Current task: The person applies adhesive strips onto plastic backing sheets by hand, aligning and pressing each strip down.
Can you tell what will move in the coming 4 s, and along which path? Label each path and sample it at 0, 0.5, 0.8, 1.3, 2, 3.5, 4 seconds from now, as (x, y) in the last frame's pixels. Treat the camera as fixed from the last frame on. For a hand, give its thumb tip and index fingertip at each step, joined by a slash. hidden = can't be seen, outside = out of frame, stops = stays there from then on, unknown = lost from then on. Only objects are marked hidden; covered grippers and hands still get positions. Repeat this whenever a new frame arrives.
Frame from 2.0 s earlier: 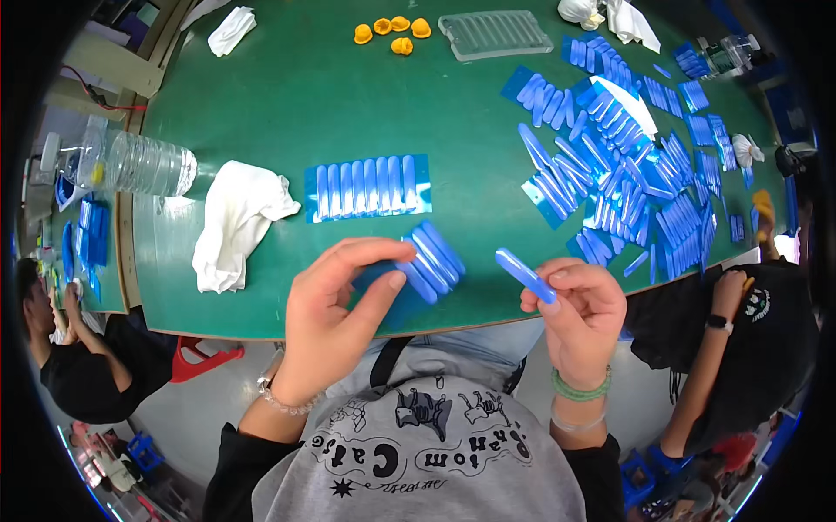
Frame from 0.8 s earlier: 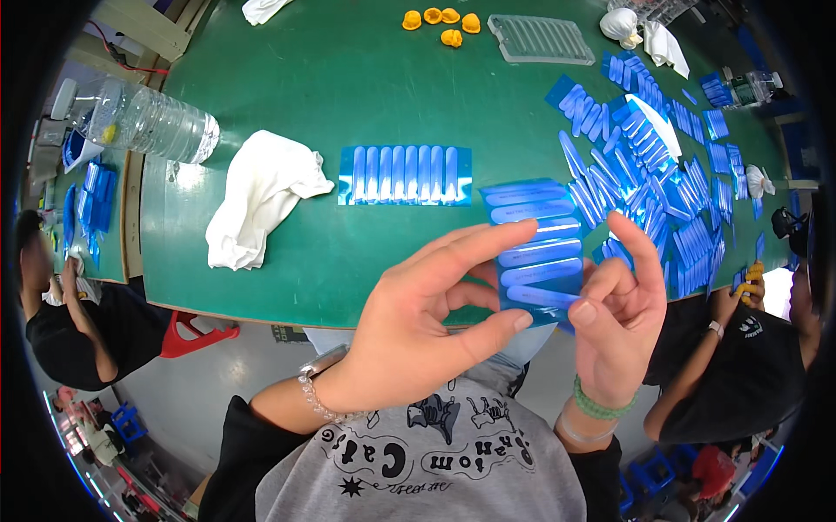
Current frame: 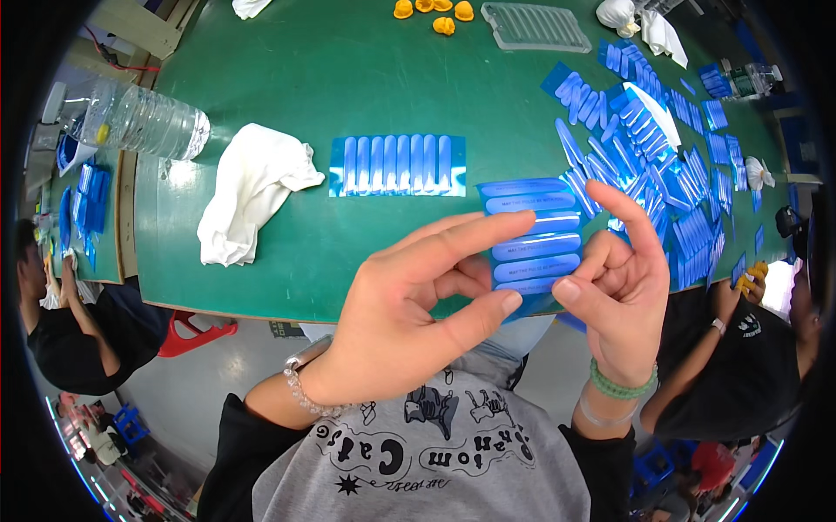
blue backing sheet with strips: (533, 243) (512, 241) (521, 257) (541, 245) (534, 254) (534, 227) (539, 234)
blue adhesive strip: (528, 286) (508, 271) (520, 285) (623, 298) (525, 297) (539, 275) (540, 276)
left hand: (504, 312)/(515, 219) (503, 279)/(501, 194) (515, 296)/(476, 202) (520, 283)/(527, 236) (508, 316)/(527, 257) (508, 294)/(529, 238) (513, 300)/(529, 238)
right hand: (554, 284)/(589, 188) (525, 283)/(553, 197) (526, 311)/(554, 223) (600, 326)/(614, 312) (551, 312)/(582, 212) (574, 287)/(579, 270) (576, 278)/(586, 269)

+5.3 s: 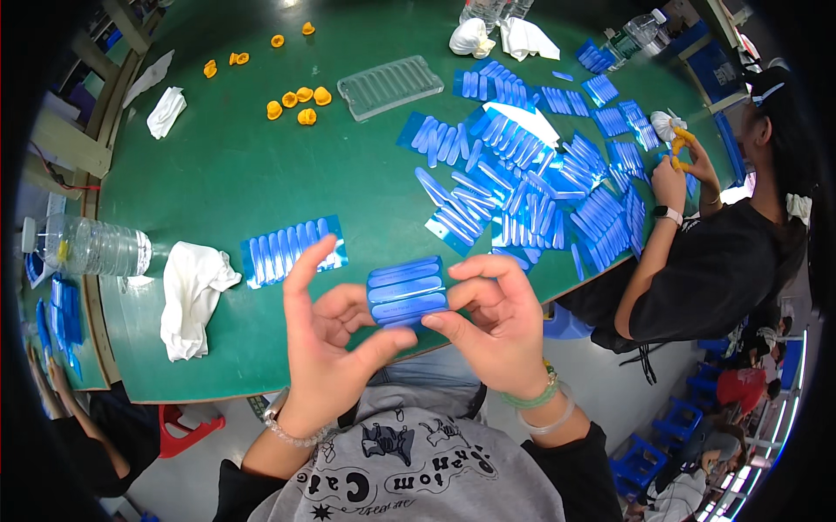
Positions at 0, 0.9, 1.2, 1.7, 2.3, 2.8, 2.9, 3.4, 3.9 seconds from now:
blue backing sheet with strips: (406, 292) (393, 292) (386, 295) (384, 312) (321, 295) (298, 257) stops
blue backing sheet with strips: (458, 219) (458, 219) (458, 219) (458, 219) (458, 219) (458, 219) (458, 219) (457, 225) (425, 291)
left hand: (409, 320)/(337, 245) (392, 317)/(328, 251) (383, 309)/(328, 248) (375, 325)/(367, 317) (284, 310)/(272, 316) (270, 298)/(223, 259) (277, 302)/(234, 262) (391, 320)/(399, 273) (381, 328)/(383, 279)
right hand: (428, 326)/(448, 269) (414, 297)/(420, 261) (401, 297)/(411, 296) (393, 316)/(398, 311) (367, 295)/(364, 255) (355, 243)/(356, 198) (409, 252)/(422, 204) (429, 335)/(449, 274) (435, 355)/(423, 338)

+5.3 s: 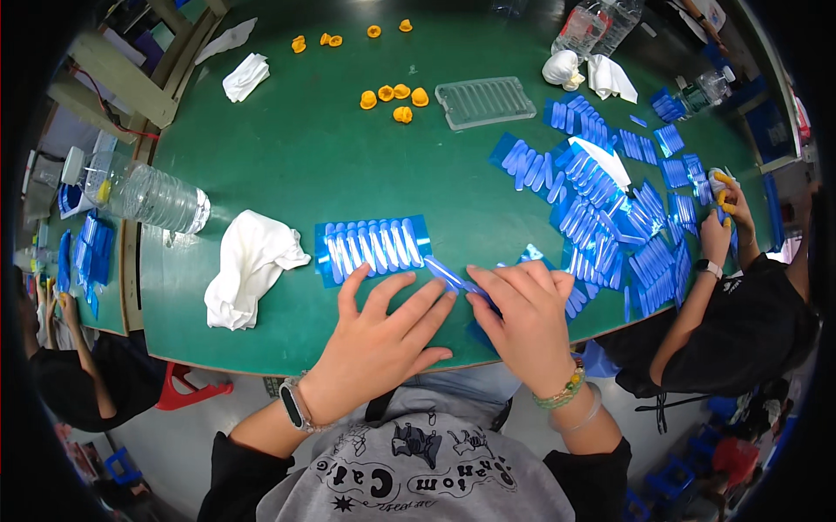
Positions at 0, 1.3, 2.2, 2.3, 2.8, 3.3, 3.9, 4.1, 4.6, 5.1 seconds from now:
blue backing sheet with strips: (503, 295) (500, 313) (501, 339) (494, 345) (474, 341) (475, 330) (488, 309) (489, 308) (486, 306) (494, 308)
blue adhesive strip: (447, 274) (406, 311) stops
blue adhesive strip: hidden hidden (496, 317) (487, 326) (482, 324) (506, 310) (525, 294) (523, 293) (518, 292) (523, 308)
left hand: (441, 356)/(446, 300) (383, 351)/(393, 325) (467, 399)/(478, 349) (478, 393)/(464, 316) (488, 373)/(479, 317) (479, 355)/(466, 275) (486, 339)/(464, 276) (485, 334)/(462, 276) (479, 331)/(459, 279) (476, 337)/(447, 271)
right hand: (481, 301)/(482, 273) (486, 245)/(467, 217) (505, 382)/(538, 329) (499, 393)/(541, 334) (495, 377)/(501, 349) (516, 342)/(515, 337) (515, 331)/(524, 329) (513, 331)/(523, 326) (508, 331)/(518, 328) (494, 342)/(543, 262)

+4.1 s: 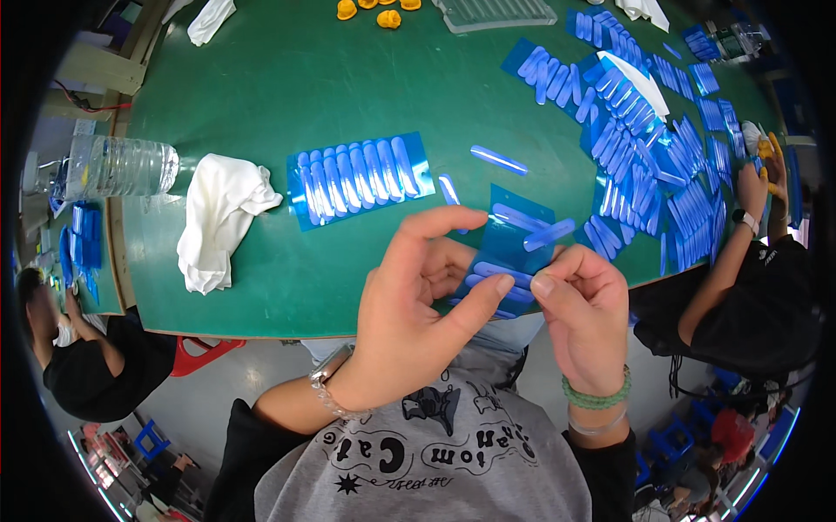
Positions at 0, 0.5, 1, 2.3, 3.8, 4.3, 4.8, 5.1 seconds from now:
blue backing sheet with strips: (507, 254) (502, 253) (513, 256) (497, 244) (366, 300) (344, 275) (380, 263) (433, 257)
blue adhesive strip: (451, 196) (451, 196) (451, 196) (451, 196) (451, 196) (467, 205) (512, 214) (448, 260)
blue adhesive strip: (549, 235) (543, 233) (549, 255) (496, 265) hidden hidden hidden hidden
left hand: (500, 288)/(472, 211) (493, 284)/(467, 215) (489, 291)/(450, 205) (489, 296)/(413, 179) (376, 321)/(298, 229) (370, 301)/(287, 201) (409, 304)/(330, 193) (440, 306)/(364, 192)
right hand: (536, 285)/(549, 279) (530, 284)/(542, 281) (512, 298)/(575, 198) (546, 262)/(547, 258) (469, 231)/(460, 177) (476, 218)/(481, 172) (551, 211)/(550, 207) (494, 259)/(495, 252)

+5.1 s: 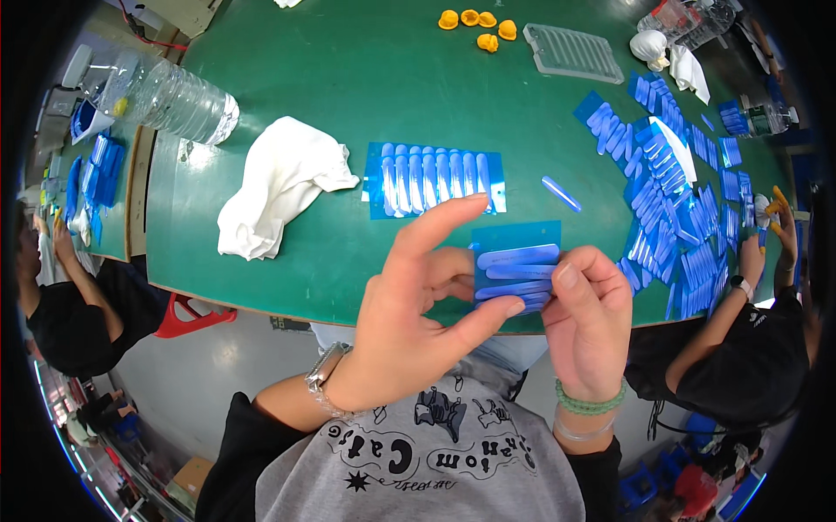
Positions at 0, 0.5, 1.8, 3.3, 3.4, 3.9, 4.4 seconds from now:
blue backing sheet with strips: (516, 266) (526, 265) (416, 313) (481, 240) (487, 237) (491, 232) (539, 262)
blue adhesive strip: (452, 255) (452, 255) (452, 255) (571, 246) (585, 249) (576, 281) (530, 301)
left hand: (501, 312)/(466, 196) (514, 310)/(485, 195) (396, 334)/(359, 267) (467, 279)/(442, 192) (467, 276)/(450, 196) (472, 284)/(471, 220) (505, 323)/(533, 254)
right hand: (559, 277)/(558, 271) (560, 272)/(566, 274) (481, 308)/(500, 249) (547, 287)/(569, 237) (568, 286)/(573, 250) (568, 301)/(572, 268) (568, 320)/(606, 180)

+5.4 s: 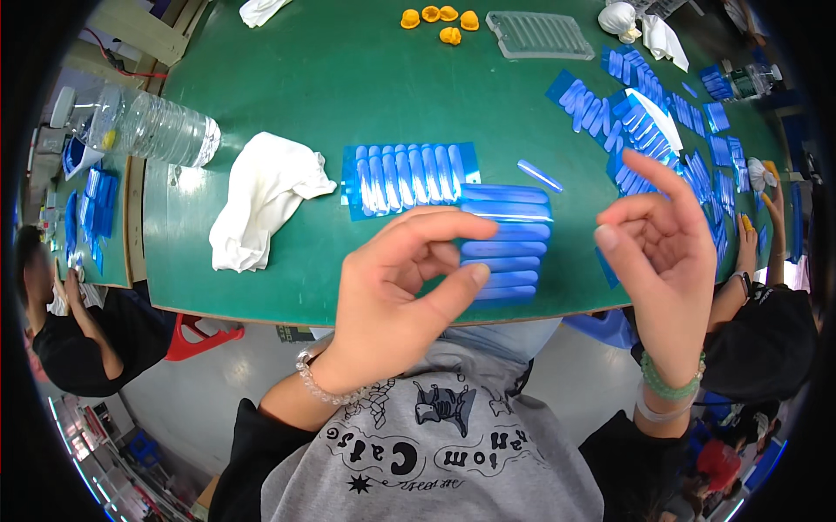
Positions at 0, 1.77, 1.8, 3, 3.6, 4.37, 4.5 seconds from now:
blue backing sheet with strips: (504, 244) (500, 298) (502, 300) (511, 236) (519, 241) (449, 244) (437, 209)
left hand: (478, 278)/(487, 232) (508, 304)/(492, 309) (509, 307)/(490, 313) (482, 268)/(470, 271) (460, 245)/(452, 236) (405, 287)/(350, 202) (388, 261)/(339, 186)
right hand: (588, 255)/(624, 153) (515, 302)/(548, 209) (517, 291)/(550, 201) (562, 248)/(599, 181) (582, 267)/(582, 241) (504, 273)/(515, 255) (486, 243)/(508, 209)

